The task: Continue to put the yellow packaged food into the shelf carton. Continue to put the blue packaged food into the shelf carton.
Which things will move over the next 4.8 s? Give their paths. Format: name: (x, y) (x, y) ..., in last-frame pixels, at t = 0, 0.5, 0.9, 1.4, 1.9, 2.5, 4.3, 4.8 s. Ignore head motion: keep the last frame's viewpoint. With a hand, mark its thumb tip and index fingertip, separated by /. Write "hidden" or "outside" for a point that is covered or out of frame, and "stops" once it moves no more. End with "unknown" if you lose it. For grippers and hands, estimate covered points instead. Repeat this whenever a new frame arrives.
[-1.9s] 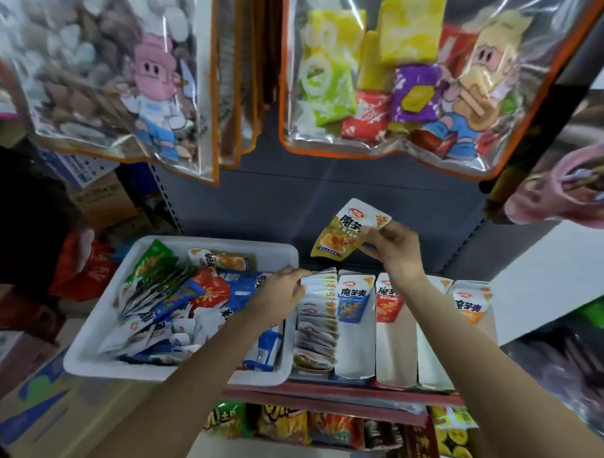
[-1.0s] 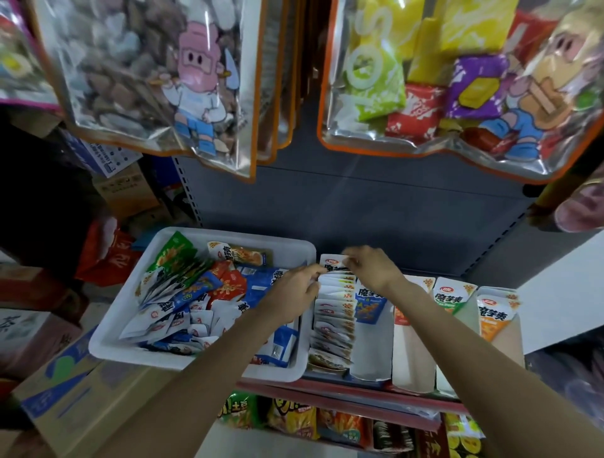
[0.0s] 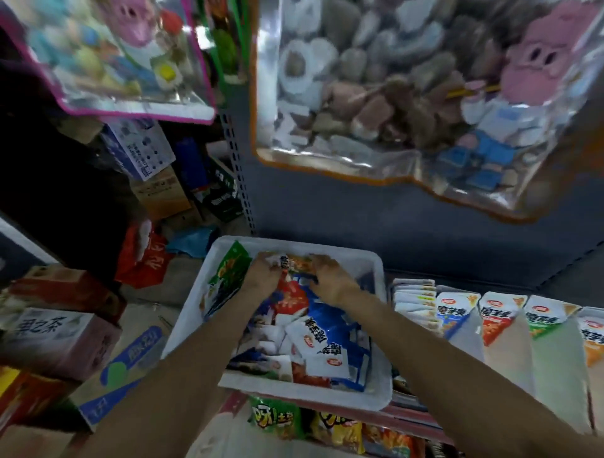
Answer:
yellow snack packet: (293, 263) (305, 269) (318, 274) (421, 262) (442, 253) (416, 266) hidden hidden
blue snack packet: hidden hidden hidden hidden hidden hidden (305, 337) (311, 324)
left hand: (274, 270)/(274, 273) (269, 275)/(272, 269) (309, 266)/(310, 264) (385, 272)/(387, 265) (400, 301)/(403, 287) (398, 294)/(399, 278) (283, 329)/(293, 310) (297, 311)/(298, 313)
right hand: (305, 281)/(310, 256) (326, 280)/(321, 278) (328, 274)/(323, 274) (434, 262)/(436, 271) (457, 257)/(456, 251) (435, 252)/(424, 245) (300, 357)/(315, 312) (329, 327)/(326, 328)

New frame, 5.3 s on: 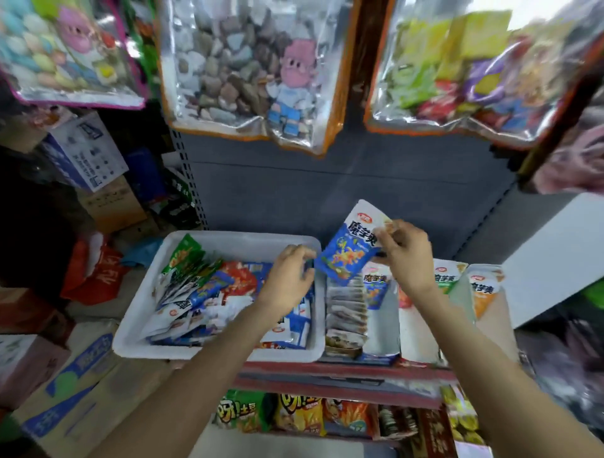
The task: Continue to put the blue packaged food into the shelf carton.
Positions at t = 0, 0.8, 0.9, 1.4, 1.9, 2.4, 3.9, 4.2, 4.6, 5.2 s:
blue snack packet: (353, 242) (379, 287) (377, 287) (378, 287) (376, 287) (376, 287) hidden hidden hidden hidden
blue snack packet: hidden (277, 314) (277, 314) (277, 314) (277, 314) (273, 327) (373, 293) (371, 303) (379, 294) (379, 294)
left hand: (310, 266)/(313, 250) (371, 300)/(354, 261) (371, 300)/(353, 262) (360, 299)/(335, 264) (260, 341)/(265, 310) (262, 311)/(267, 296) (347, 290)/(333, 267) (311, 295)/(307, 282) (231, 321)/(235, 307) (225, 315)/(225, 301)
right hand: (376, 227)/(378, 242) (395, 273)/(384, 271) (393, 273)/(379, 264) (392, 271)/(382, 257) (282, 290)/(270, 276) (273, 343)/(264, 311) (394, 278)/(383, 268) (360, 271)/(353, 262) (265, 312)/(258, 287) (268, 313)/(265, 310)

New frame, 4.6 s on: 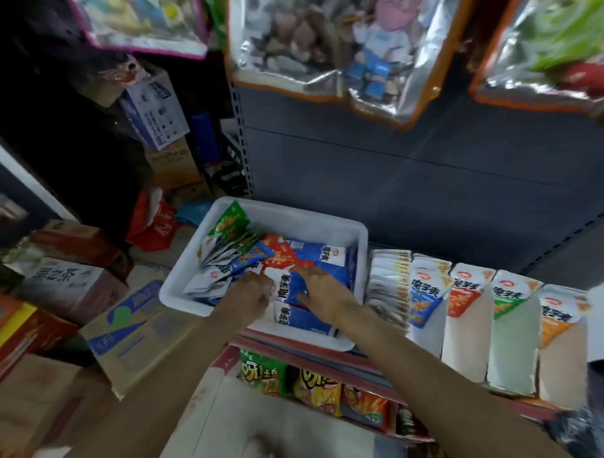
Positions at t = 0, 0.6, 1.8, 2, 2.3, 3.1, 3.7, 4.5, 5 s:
blue snack packet: (290, 285) (287, 281) (436, 293) (427, 302) (424, 301) (428, 299) (428, 299) (428, 299) hidden
blue snack packet: hidden (285, 316) hidden hidden hidden (286, 315) (305, 276) (480, 262) (427, 307)
left hand: (266, 293)/(271, 281) (261, 287)/(263, 273) (386, 279)/(364, 259) (385, 278)/(367, 260) (386, 277)/(368, 259) (258, 304)/(261, 291) (277, 258)/(274, 245) (399, 258)/(384, 241) (388, 285)/(372, 270)
right hand: (300, 291)/(297, 265) (304, 293)/(301, 289) (452, 289)/(458, 284) (450, 294)/(436, 281) (451, 288)/(437, 268) (293, 314)/(292, 299) (316, 261)/(313, 265) (493, 264)/(485, 245) (447, 294)/(433, 282)

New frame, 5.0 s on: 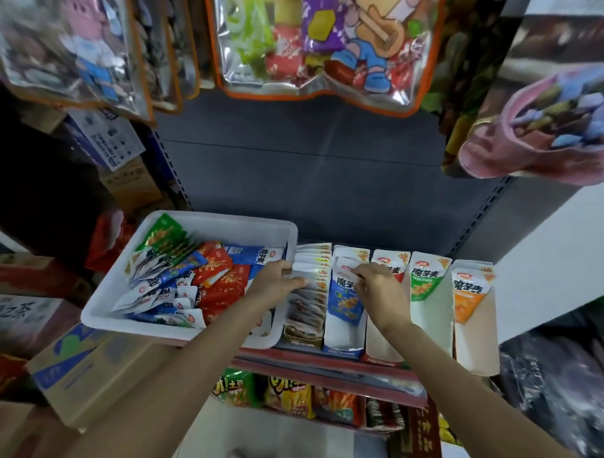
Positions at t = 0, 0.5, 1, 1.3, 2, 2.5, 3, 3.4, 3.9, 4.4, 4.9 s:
blue snack packet: (346, 295) (342, 299) (335, 302) (335, 302) (335, 302) (335, 302) hidden hidden hidden hidden hidden
blue snack packet: hidden hidden hidden (179, 305) (237, 258) (359, 266) (342, 305) (341, 307) (342, 317) (328, 313) (328, 313)
left hand: (307, 279)/(296, 266) (304, 279)/(294, 263) (194, 287)/(204, 275) (165, 308)/(173, 289) (238, 265)/(234, 267) (311, 278)/(291, 258) (311, 280)/(295, 259) (308, 283)/(292, 260) (306, 283)/(298, 268) (250, 283)/(253, 273) (163, 308)/(160, 293)
right hand: (363, 281)/(352, 271) (359, 274)/(349, 254) (223, 290)/(216, 277) (199, 312)/(198, 309) (260, 237)/(257, 235) (370, 237)/(376, 242) (356, 293)/(340, 263) (359, 292)/(341, 245) (356, 275)/(342, 269) (299, 274)/(288, 262) (189, 290)/(196, 282)

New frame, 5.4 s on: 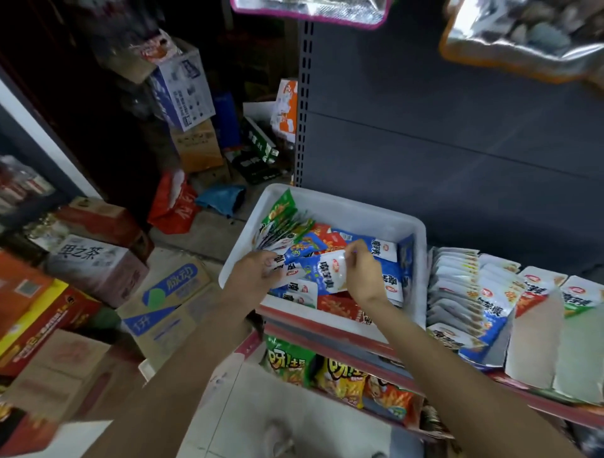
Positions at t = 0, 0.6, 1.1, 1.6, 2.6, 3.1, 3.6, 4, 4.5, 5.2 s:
blue snack packet: (316, 271) (382, 259) (455, 245) (542, 310) (497, 327) stops
yellow snack packet: hidden hidden hidden hidden hidden (302, 221) (429, 230) (520, 243) (466, 268) (459, 269)
left hand: (286, 267)/(281, 266) (363, 271)/(357, 267) (419, 241)/(411, 222) (467, 288)/(439, 252) (286, 254)/(282, 239) (283, 222)/(283, 225) (411, 207)/(399, 186) (428, 272)/(444, 273) (431, 280)/(450, 279) (337, 266)/(345, 253)
right hand: (356, 257)/(347, 258) (396, 264)/(398, 263) (485, 232)/(501, 253) (559, 282)/(560, 289) (323, 252)/(319, 227) (320, 236)/(321, 206) (438, 218)/(436, 219) (544, 237)/(540, 229) (479, 277)/(485, 281) (394, 268)/(388, 248)

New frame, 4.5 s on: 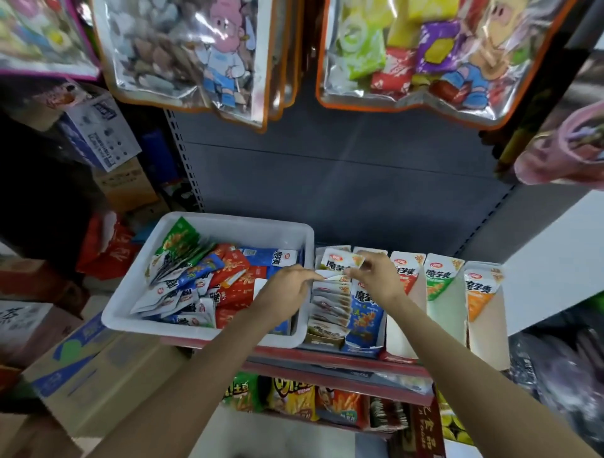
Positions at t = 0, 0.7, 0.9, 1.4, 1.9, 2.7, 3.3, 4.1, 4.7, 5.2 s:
blue snack packet: (275, 316) (275, 316) (264, 307) (300, 259) (392, 272) (364, 314) stops
blue snack packet: hidden hidden hidden (195, 275) (195, 275) (195, 275) (195, 275) (222, 251) (380, 249) (371, 290)
left hand: (302, 279)/(322, 275) (219, 281)/(228, 268) (232, 300)/(236, 280) (292, 267)/(291, 265) (345, 285)/(339, 242) (306, 272)/(306, 247) (184, 287)/(181, 262) (197, 245)/(204, 242) (334, 250)/(332, 225) (347, 300)/(339, 242)
right hand: (343, 268)/(348, 271) (265, 273)/(263, 256) (259, 287)/(259, 283) (313, 235)/(315, 235) (406, 248)/(410, 251) (349, 252)/(345, 238) (216, 283)/(211, 252) (233, 258)/(236, 259) (385, 244)/(393, 241) (376, 288)/(380, 284)

